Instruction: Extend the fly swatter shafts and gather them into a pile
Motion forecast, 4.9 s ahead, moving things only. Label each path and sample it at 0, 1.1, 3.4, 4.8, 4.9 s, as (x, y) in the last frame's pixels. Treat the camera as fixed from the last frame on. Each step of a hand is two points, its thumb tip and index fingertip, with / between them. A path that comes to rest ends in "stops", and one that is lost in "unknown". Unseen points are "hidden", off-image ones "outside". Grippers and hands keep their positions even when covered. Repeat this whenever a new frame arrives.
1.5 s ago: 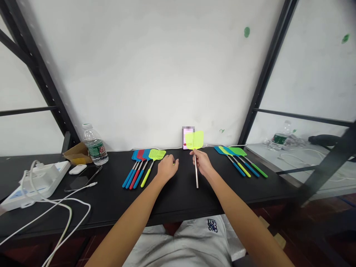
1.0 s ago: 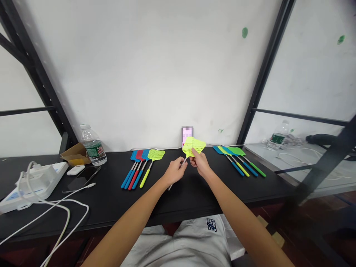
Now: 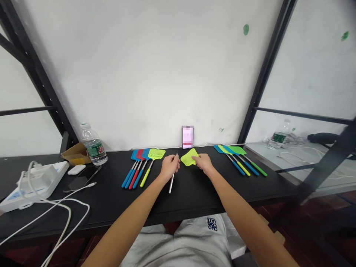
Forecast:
telescopic metal swatter shaft: (174, 174) (177, 174) (191, 159) (179, 153) (179, 153)
left hand: (180, 155)/(179, 162) (181, 157)/(184, 160) (184, 164)/(183, 167) stops
right hand: (191, 158)/(194, 160) (177, 169)/(180, 171) unknown

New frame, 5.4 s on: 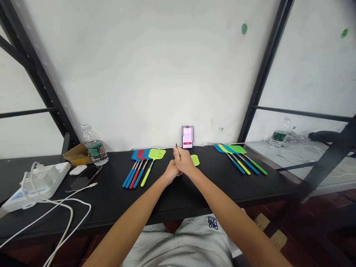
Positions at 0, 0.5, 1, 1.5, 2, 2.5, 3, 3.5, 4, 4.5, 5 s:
lime fly swatter head: (194, 160) (194, 160) (188, 161) (192, 153) (201, 143) (201, 143) (199, 143) (198, 144) (197, 144) (196, 143) (194, 140)
telescopic metal swatter shaft: (178, 153) (179, 152) (176, 149) (180, 154) (187, 155) (187, 156) (186, 157) (185, 158) (185, 158) (185, 157) (183, 155)
left hand: (186, 165)/(180, 169) (186, 165)/(181, 169) (184, 155)/(178, 161) (182, 156)/(181, 162) (185, 160)/(185, 166) (186, 160)/(185, 167) (185, 160)/(185, 168) (185, 160)/(184, 168) (185, 160)/(183, 169) (185, 159)/(184, 168) (185, 157)/(184, 165)
right hand: (175, 149)/(175, 156) (176, 150)/(176, 157) (185, 153)/(194, 153) (190, 151)/(193, 152) (202, 140)/(201, 145) (199, 141)/(199, 144) (195, 143)/(196, 145) (194, 144)/(194, 146) (193, 145)/(193, 146) (190, 147)/(190, 149) (185, 147)/(185, 154)

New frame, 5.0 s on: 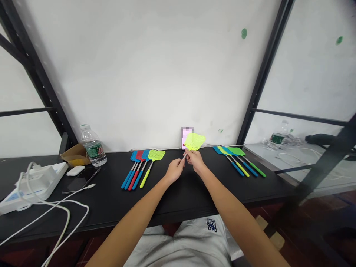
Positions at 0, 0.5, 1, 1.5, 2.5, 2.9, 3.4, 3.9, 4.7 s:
lime fly swatter head: (195, 142) (198, 141) (200, 142) (202, 143) (198, 142) (206, 141) (222, 146) (217, 146) (209, 146)
telescopic metal swatter shaft: (184, 156) (186, 157) (187, 156) (187, 157) (184, 160) (189, 157) (197, 160) (196, 159) (187, 158)
left hand: (186, 159)/(184, 167) (187, 159)/(186, 166) (186, 161)/(184, 165) (185, 162)/(183, 169) (187, 159)/(183, 166) (186, 162)/(182, 169) (187, 168)/(180, 175) (183, 167)/(177, 172) (181, 163)/(177, 169)
right hand: (185, 149)/(185, 155) (188, 147)/(188, 153) (189, 147)/(190, 152) (190, 148)/(191, 152) (188, 147)/(189, 152) (196, 143)/(198, 149) (213, 145)/(211, 149) unknown

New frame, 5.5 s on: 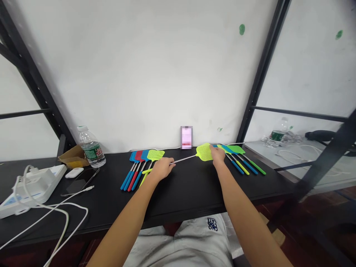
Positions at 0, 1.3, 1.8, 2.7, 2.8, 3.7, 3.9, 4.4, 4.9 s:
lime fly swatter head: (204, 152) (205, 154) (196, 155) (193, 156) (194, 156) (163, 154) (163, 154) (157, 155) (157, 155)
telescopic metal swatter shaft: (182, 159) (182, 159) (180, 160) (179, 161) (179, 161) (160, 163) (159, 163) (154, 163) (155, 163)
lime swatter handle grip: (147, 171) (162, 163) (167, 164) (168, 165) (168, 164) hidden hidden (152, 185) (150, 183)
left hand: (175, 164)/(173, 166) (169, 164)/(165, 165) (173, 164)/(169, 167) (174, 165)/(169, 167) (174, 164)/(170, 167) (158, 169)/(156, 170) (158, 169)/(155, 170) (156, 171)/(153, 170) (154, 171)/(152, 169)
right hand: (211, 145)/(211, 150) (211, 147)/(210, 154) (201, 148)/(201, 155) (200, 149)/(199, 155) (200, 149)/(199, 155) (225, 156)/(232, 155) (226, 156)/(234, 156) (227, 159)/(230, 157) (228, 157)/(230, 156)

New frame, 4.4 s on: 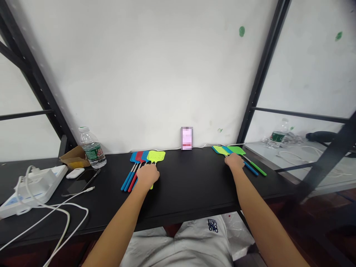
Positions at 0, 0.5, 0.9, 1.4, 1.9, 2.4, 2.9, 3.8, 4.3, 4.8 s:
lime swatter handle grip: (152, 186) (150, 184) (148, 182) (145, 179) stops
lime fly swatter head: (220, 150) (222, 148) (219, 132) (199, 133) (201, 130) (205, 130) (213, 131) (199, 146) (203, 144) (205, 144)
telescopic metal swatter shaft: hidden hidden (225, 146) (205, 149) (204, 151) (206, 153) (205, 152) (182, 161) (191, 160) (192, 160)
lime swatter handle grip: hidden hidden hidden hidden (205, 171) (206, 172) (198, 167) (177, 166) (181, 168) (185, 170)
left hand: (157, 172)/(154, 171) (154, 172)/(152, 169) (156, 168)/(152, 168) (174, 168)/(171, 169) (174, 170)/(169, 171) (164, 168)/(159, 171) (169, 166)/(163, 168) (180, 167)/(179, 171) (189, 165)/(190, 174) (189, 167)/(188, 176)
right hand: (228, 160)/(231, 158) (229, 158)/(230, 157) (224, 147)/(225, 147) (203, 146)/(205, 151) (203, 146)/(202, 152) (205, 146)/(205, 153) (205, 146)/(203, 152) (185, 154)/(183, 161) (195, 150)/(192, 156) (196, 149)/(193, 156)

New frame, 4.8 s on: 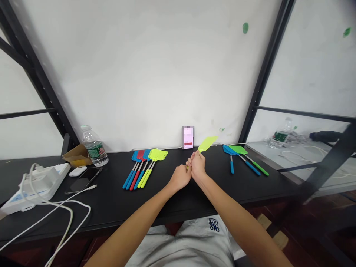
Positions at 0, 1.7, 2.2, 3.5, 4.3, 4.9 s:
lime fly swatter head: (207, 143) (196, 144) (197, 148) (190, 147) (193, 156) (189, 157)
telescopic metal swatter shaft: (194, 159) (188, 172) (184, 163) (173, 178) (175, 177) (176, 178)
lime swatter handle grip: (187, 169) (165, 155) (164, 170) stops
left hand: (191, 166)/(190, 175) (175, 160)/(172, 160) (186, 165)/(184, 170) (187, 158)/(183, 165) (183, 159)/(182, 165) (188, 163)/(186, 166)
right hand: (198, 148)/(195, 155) (190, 151)/(189, 161) (191, 149)/(190, 156) (187, 149)/(187, 156) (195, 158)/(197, 160) (189, 152)/(191, 161)

